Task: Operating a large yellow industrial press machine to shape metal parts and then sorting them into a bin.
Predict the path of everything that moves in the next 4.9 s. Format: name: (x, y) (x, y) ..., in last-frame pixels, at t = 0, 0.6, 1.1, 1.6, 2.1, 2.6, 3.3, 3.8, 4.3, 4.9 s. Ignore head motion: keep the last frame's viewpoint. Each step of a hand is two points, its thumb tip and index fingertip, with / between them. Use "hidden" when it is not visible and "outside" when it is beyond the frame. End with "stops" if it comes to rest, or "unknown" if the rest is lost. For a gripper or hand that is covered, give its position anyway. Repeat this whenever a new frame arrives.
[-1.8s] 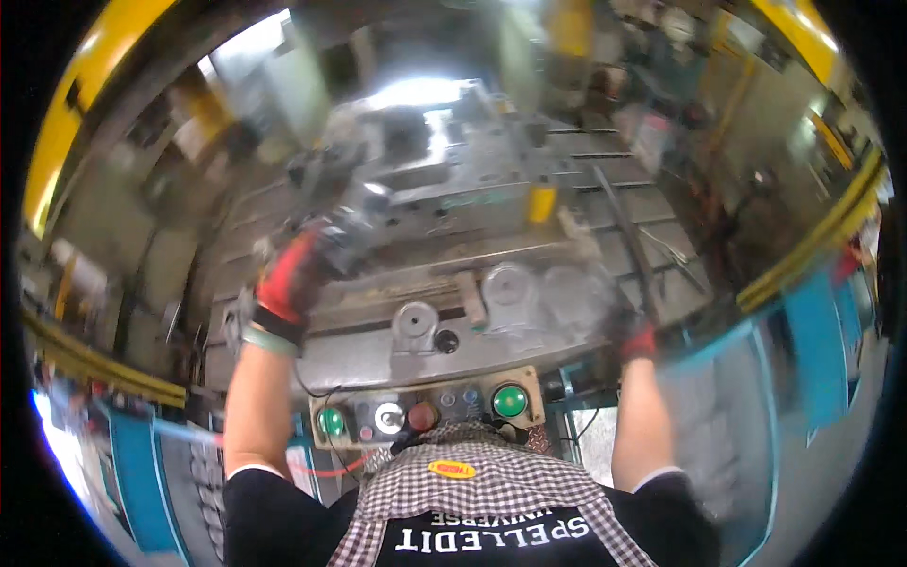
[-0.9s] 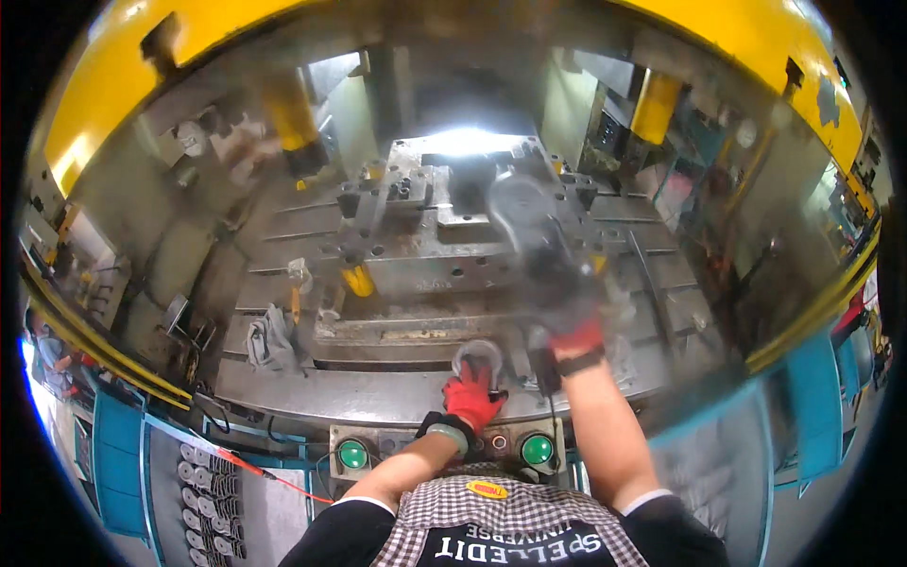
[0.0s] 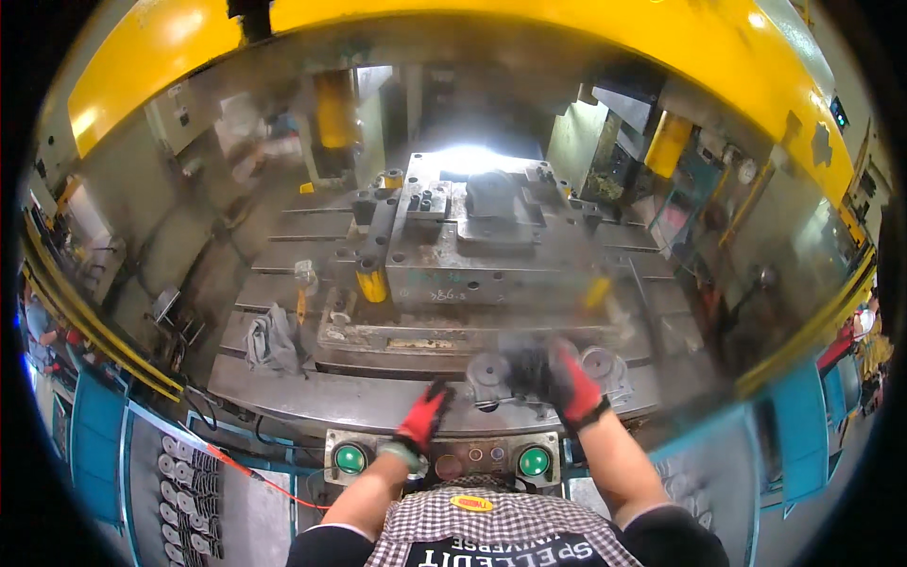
stamped metal bracket: (492, 198) (492, 198) (492, 198) (492, 198) (492, 198) (493, 190) (472, 359) (483, 368) stops
stamped metal bracket: (553, 364) (553, 364) (553, 364) (553, 364) (553, 364) (553, 364) (565, 364) (518, 226) (492, 203) (482, 194)
left hand: (439, 398)/(438, 382) (337, 458)/(312, 459) (335, 456)/(314, 459) (338, 456)/(312, 456) (409, 288)/(386, 257) (513, 206)/(484, 175) (466, 368)/(463, 356) (505, 405)/(490, 371) (455, 399)/(442, 375) (369, 476)/(350, 458)
right hand: (547, 348)/(517, 348) (512, 457)/(524, 458) (511, 455)/(523, 456) (511, 455)/(525, 456) (524, 459)/(523, 458) (589, 406)/(566, 392) (614, 386)/(580, 368) (574, 256)/(543, 237) (508, 201)/(502, 182) (524, 481)/(528, 462)

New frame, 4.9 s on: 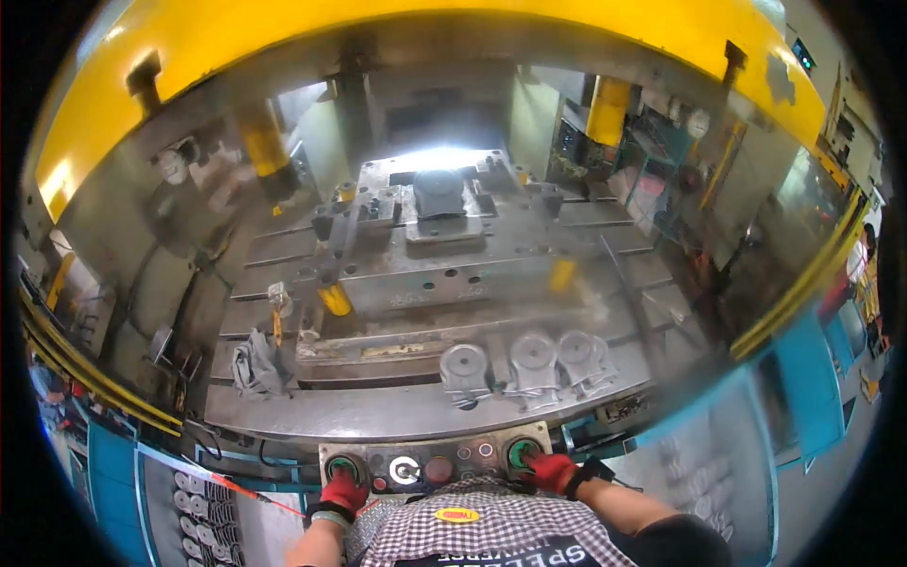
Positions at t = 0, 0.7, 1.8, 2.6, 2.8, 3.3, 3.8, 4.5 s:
stamped metal bracket: (439, 194) (439, 194) (452, 186) (386, 336) (404, 380) (417, 379) stops
stamped metal bracket: (533, 360) (533, 360) (533, 360) (538, 352) (537, 351) (484, 259) (456, 196) (448, 193)
left hand: (367, 484)/(348, 468) (367, 481)/(349, 467) (474, 204)/(436, 172) (352, 338)/(371, 333) (407, 396)/(393, 374) (437, 413)/(419, 383) (354, 432)/(337, 414) (368, 478)/(345, 463)
right hand: (520, 475)/(523, 455) (516, 472)/(521, 455) (541, 451)/(537, 445) (586, 357)/(552, 349) (587, 358)/(557, 349) (550, 297)/(512, 275) (486, 182)/(462, 171) (515, 470)/(518, 453)

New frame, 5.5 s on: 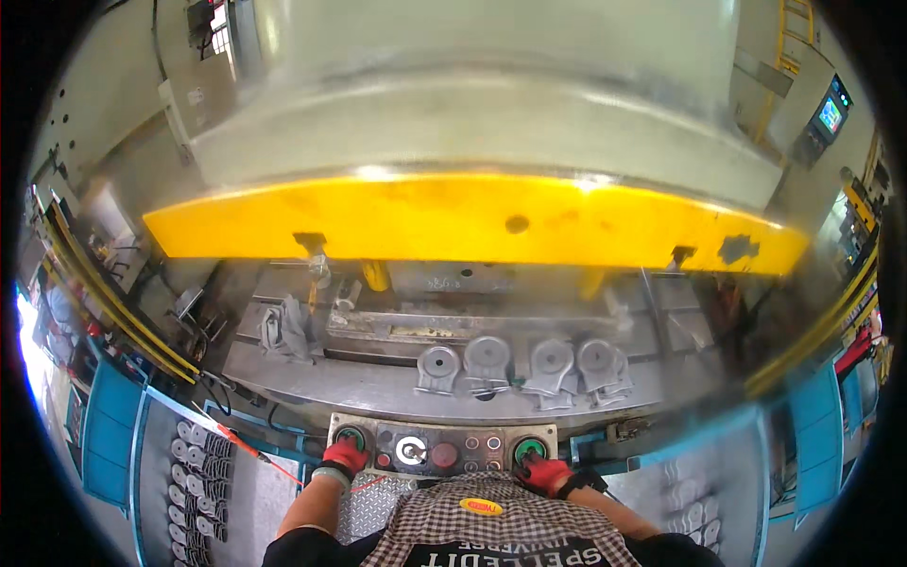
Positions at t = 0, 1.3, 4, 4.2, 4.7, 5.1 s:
stamped metal bracket: hidden (497, 187) (429, 364) stops
left hand: (370, 451)/(352, 438) (514, 202)/(490, 171) (344, 424)/(341, 419) (368, 455)/(352, 442) stops
right hand: (517, 476)/(524, 462) (542, 474)/(538, 472) (515, 299)/(498, 305) (516, 467)/(522, 452) (516, 478)/(525, 458) (515, 476)/(523, 456)

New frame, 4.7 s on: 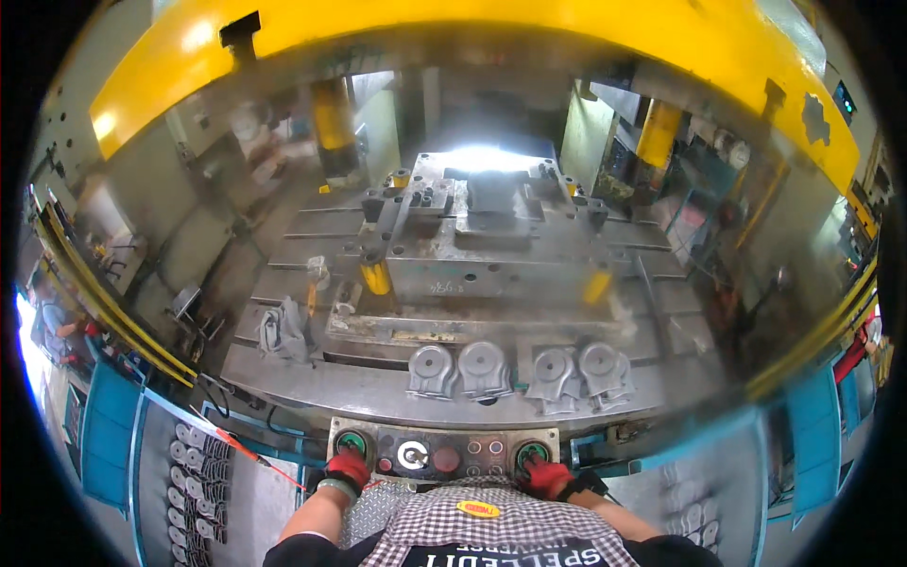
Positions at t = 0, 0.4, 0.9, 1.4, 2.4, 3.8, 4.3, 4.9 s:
stamped metal bracket: (493, 194) (493, 194) (493, 194) (493, 194) (414, 339) (432, 368) stops
gray cloth rag: (283, 330) (283, 330) (283, 330) (283, 330) (283, 330) (280, 335) (348, 367) (458, 276)
left hand: (365, 463)/(354, 449) (364, 463)/(348, 446) (366, 465)/(349, 446) (451, 248)/(443, 236) (392, 356)/(402, 339) (264, 339)/(254, 331) (325, 368)/(316, 342) (446, 358)/(446, 321)
right hand: (517, 482)/(526, 461) (516, 479)/(523, 459) (515, 478)/(524, 459) (530, 461)/(532, 450) (614, 420)/(595, 411) (507, 393)/(497, 390) (395, 377)/(380, 352) (539, 190)/(512, 161)

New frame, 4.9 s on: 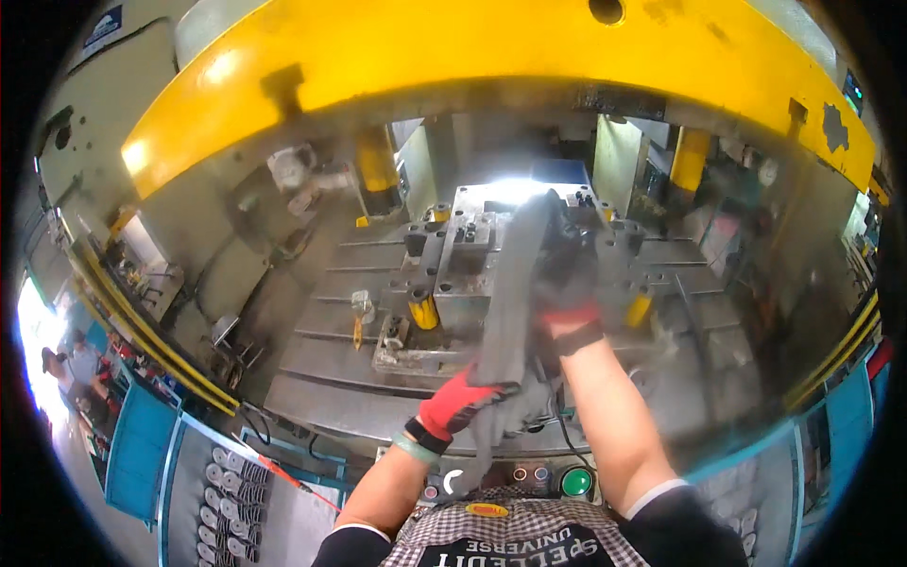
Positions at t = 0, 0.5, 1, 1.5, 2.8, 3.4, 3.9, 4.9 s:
gray cloth rag: (513, 312) (493, 260) (520, 254) (503, 255) hidden hidden (274, 321) (316, 387)
left hand: (501, 389)/(500, 353) (486, 255)/(494, 223) (490, 259)/(511, 251) (470, 214)/(482, 200) (537, 211)/(544, 192) (506, 207)/(508, 189) (251, 298)/(251, 260) (472, 440)/(480, 428)
right hand: (587, 225)/(559, 197) (551, 259)/(552, 243) (605, 186)/(573, 176) (511, 169)/(511, 159) (561, 163)/(563, 151) (557, 172)/(552, 163) (611, 299)/(597, 289) (619, 433)/(595, 428)

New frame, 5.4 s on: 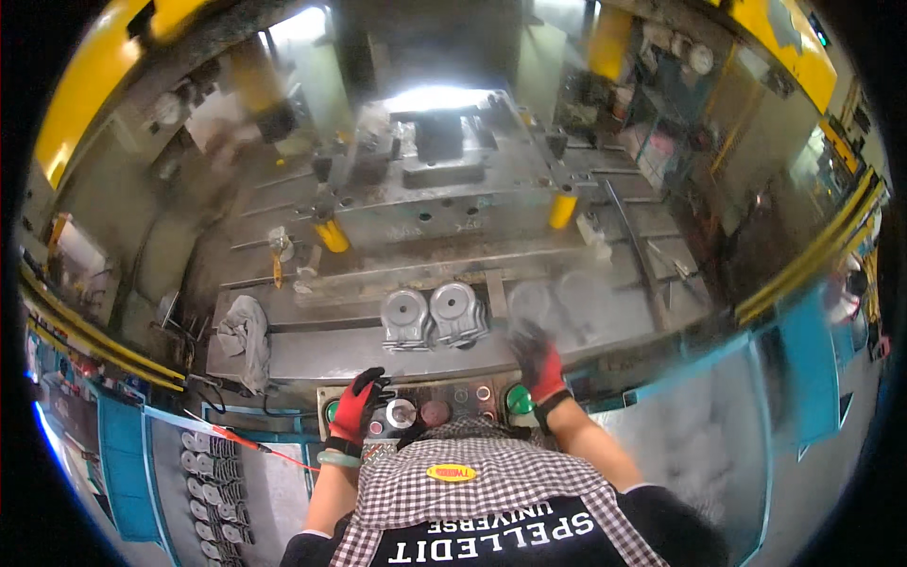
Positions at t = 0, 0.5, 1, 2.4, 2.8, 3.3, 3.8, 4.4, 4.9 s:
stamped metal bracket: (531, 305) (549, 317) (452, 123) (447, 134) (447, 134) (447, 134) (447, 134) (407, 118) (403, 305)
left hand: (373, 383)/(379, 372) (349, 386)/(353, 376) (326, 381)/(330, 372) (368, 426)/(348, 413) (368, 428)/(346, 413) (369, 427)/(346, 411) (414, 207)/(415, 199) (431, 113)/(414, 105) (395, 300)/(401, 284)
right hand: (552, 331)/(526, 323) (593, 352)/(566, 341) (501, 125)/(468, 114) (529, 429)/(520, 409) (526, 421)/(519, 407) (533, 427)/(521, 407) (567, 433)/(565, 434) (589, 322)/(591, 313) (619, 293)/(588, 290)

